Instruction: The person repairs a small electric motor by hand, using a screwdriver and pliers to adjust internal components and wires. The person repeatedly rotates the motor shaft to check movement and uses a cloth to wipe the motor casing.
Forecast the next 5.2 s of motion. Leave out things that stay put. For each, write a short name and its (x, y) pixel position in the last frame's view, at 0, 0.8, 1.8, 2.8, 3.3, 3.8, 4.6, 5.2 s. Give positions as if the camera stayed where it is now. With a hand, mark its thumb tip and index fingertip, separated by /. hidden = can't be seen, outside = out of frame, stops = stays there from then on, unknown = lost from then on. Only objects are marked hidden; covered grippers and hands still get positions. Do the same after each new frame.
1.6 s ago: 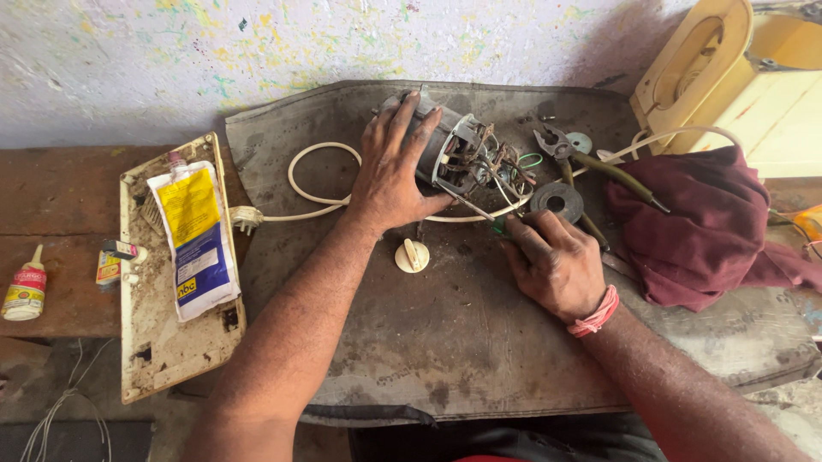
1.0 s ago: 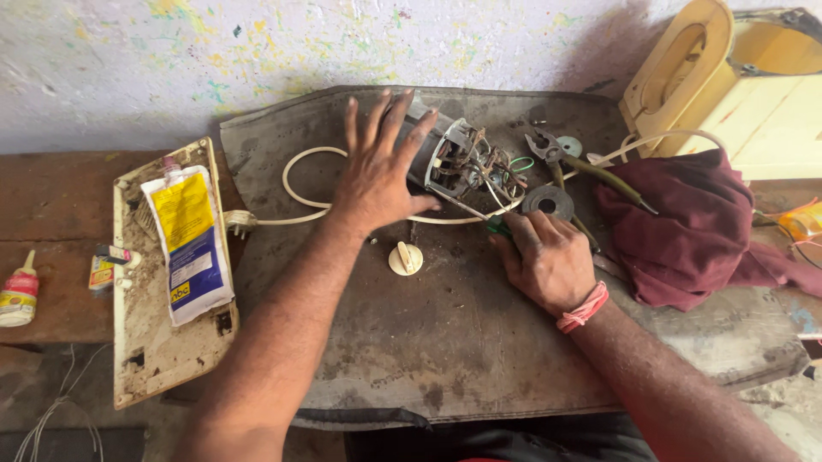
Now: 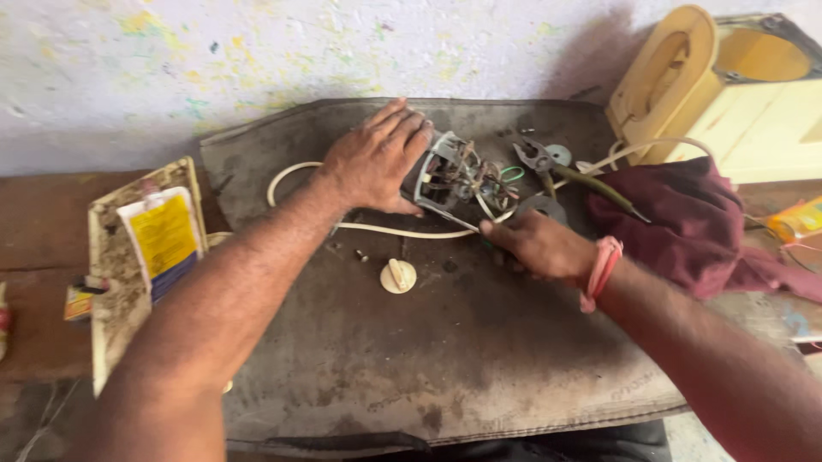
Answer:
grey metal electric motor: (419, 163) (419, 158) (420, 159) (423, 157) (420, 153) (419, 155) (432, 128) (457, 152)
green-handled screwdriver: (483, 231) (482, 230) (482, 226) (485, 229) (644, 256) (588, 286) stops
pliers with olive handles: (555, 176) (555, 176) (555, 176) (555, 176) (555, 176) (563, 163) (626, 116) (533, 93)
left hand: (423, 218)/(425, 122) (418, 219)/(428, 120) (421, 211)/(428, 122) (422, 215)/(430, 121) (389, 126)/(344, 110) (417, 155)/(349, 159) (437, 142)/(367, 93) (459, 154)/(431, 101)
right hand: (485, 219)/(511, 254) (479, 237)/(496, 239) (485, 238)/(511, 231) (477, 240)/(508, 244) (634, 263)/(670, 271) (603, 175)/(604, 156) (624, 151)/(625, 155) (541, 151)/(570, 75)

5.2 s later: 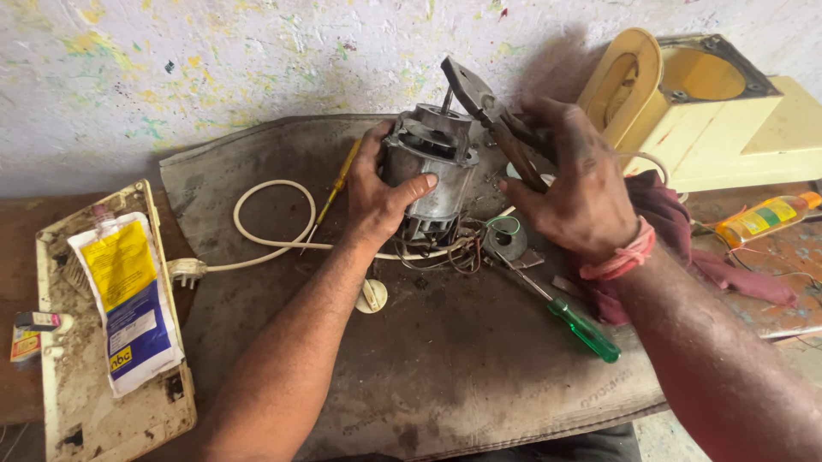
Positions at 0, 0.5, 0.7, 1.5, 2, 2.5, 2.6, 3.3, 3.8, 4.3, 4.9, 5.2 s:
grey metal electric motor: (428, 176) (432, 175) (433, 176) (433, 182) stops
pliers with olive handles: (501, 123) (527, 131) (537, 99) (548, 186) (531, 222) stops
left hand: (430, 180)/(401, 124) (429, 184)/(400, 126) (425, 187)/(404, 129) (418, 183)/(406, 136) (413, 183)/(405, 134) (419, 185)/(412, 135) stops
right hand: (510, 180)/(536, 107) (510, 166)/(510, 102) (516, 173)/(523, 98) (515, 186)/(533, 140) (458, 160)/(458, 128) (470, 162)/(464, 128) (471, 159)/(464, 128) (475, 154)/(470, 140) (474, 150)/(468, 135) (474, 150)/(468, 138) (479, 143)/(464, 139) (475, 158)/(468, 143)

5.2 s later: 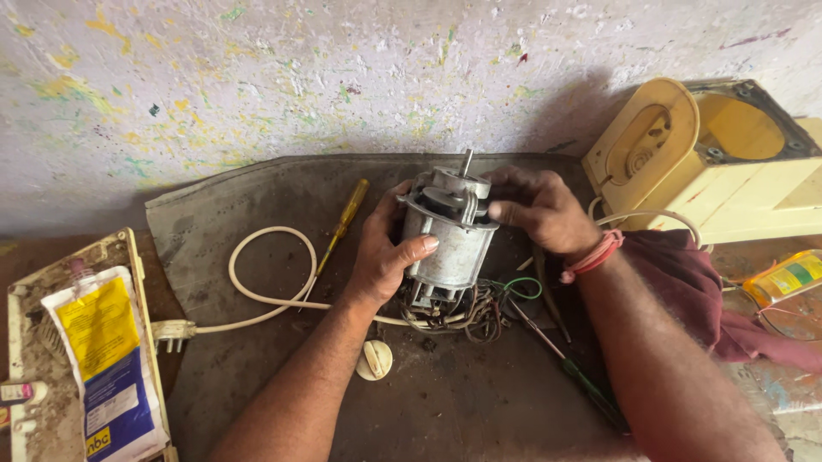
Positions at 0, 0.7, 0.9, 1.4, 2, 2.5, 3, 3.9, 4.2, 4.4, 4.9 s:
right hand: (490, 212)/(482, 190) (493, 204)/(478, 184) (484, 213)/(482, 184) (483, 212)/(480, 186) (489, 208)/(480, 191) (488, 206)/(479, 191) (486, 204)/(480, 190) (484, 219)/(479, 186) (500, 199)/(482, 186) (488, 218)/(480, 186) (485, 217)/(478, 183)

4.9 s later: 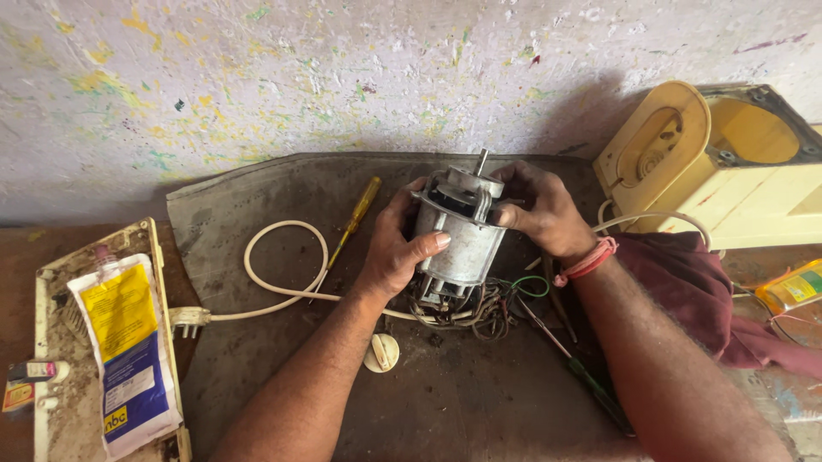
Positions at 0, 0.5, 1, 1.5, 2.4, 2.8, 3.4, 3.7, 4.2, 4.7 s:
right hand: (496, 216)/(490, 182) (499, 217)/(491, 185) (493, 215)/(490, 184) (499, 217)/(492, 186) (502, 206)/(493, 174) (501, 214)/(481, 167) (496, 209)/(504, 165) (515, 206)/(495, 168) (520, 178)/(494, 166) (510, 176)/(490, 170)

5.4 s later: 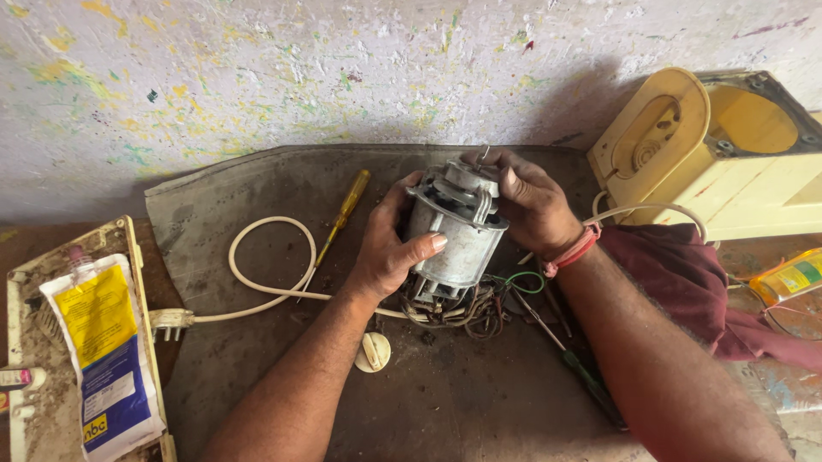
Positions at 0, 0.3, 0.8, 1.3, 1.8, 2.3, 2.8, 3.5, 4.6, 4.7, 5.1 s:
grey metal electric motor: (457, 234) (456, 232) (458, 234) (457, 233) (453, 233) (447, 225) (433, 218) (436, 217) (446, 215) (446, 214) (441, 210)
green-handled screwdriver: (568, 354) (568, 354) (568, 354) (568, 354) (568, 354) (568, 354) (592, 380) (525, 335) (534, 294) (535, 293) (527, 290)
left hand: (435, 242)/(430, 174) (437, 242)/(430, 175) (438, 243)/(429, 173) (439, 242)/(430, 173) (435, 241)/(429, 175) (440, 222)/(419, 179) (421, 199)/(367, 178) (466, 165)/(438, 141) (454, 159)/(421, 144) (453, 161)/(421, 145) (442, 161)/(441, 155)
right hand: (512, 176)/(472, 162) (513, 181)/(471, 162) (516, 180)/(467, 159) (516, 180)/(468, 163) (499, 178)/(479, 160) (524, 232)/(542, 224) (593, 397)/(599, 367) (526, 350)/(533, 316) (532, 308)/(533, 288) (532, 307)/(534, 289) (523, 292)/(538, 303)

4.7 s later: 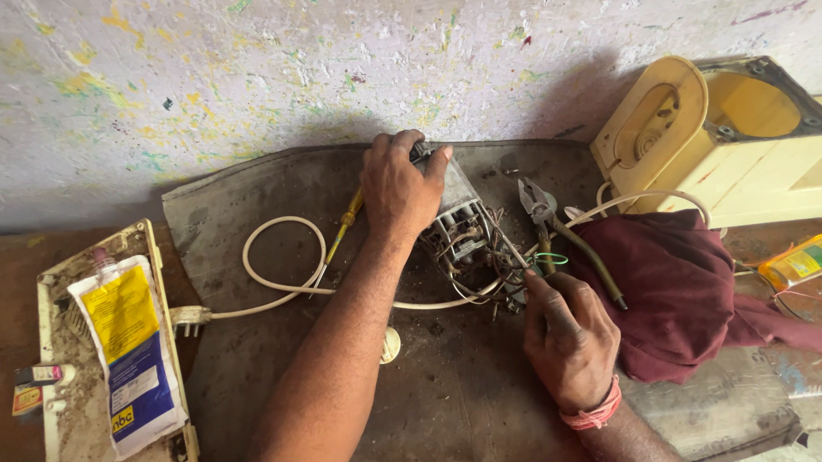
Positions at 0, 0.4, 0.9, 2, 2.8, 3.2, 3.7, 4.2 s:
green-handled screwdriver: (532, 273) (525, 274) (527, 274) (529, 269) (532, 274) (534, 272) (537, 271) (509, 328)
left hand: (450, 154)/(418, 141) (439, 155)/(438, 150) (440, 155)/(440, 151) (440, 153)/(442, 151) (439, 154)/(440, 147) (440, 153)/(439, 149) (442, 149)/(443, 144) (431, 240)/(417, 166)
right hand: (532, 291)/(532, 272) (523, 278)/(539, 288) (525, 272)/(539, 292) (522, 276)/(547, 276) (517, 268)/(543, 282) (518, 266)/(540, 281) (514, 278)/(528, 270) (509, 332)/(520, 302)

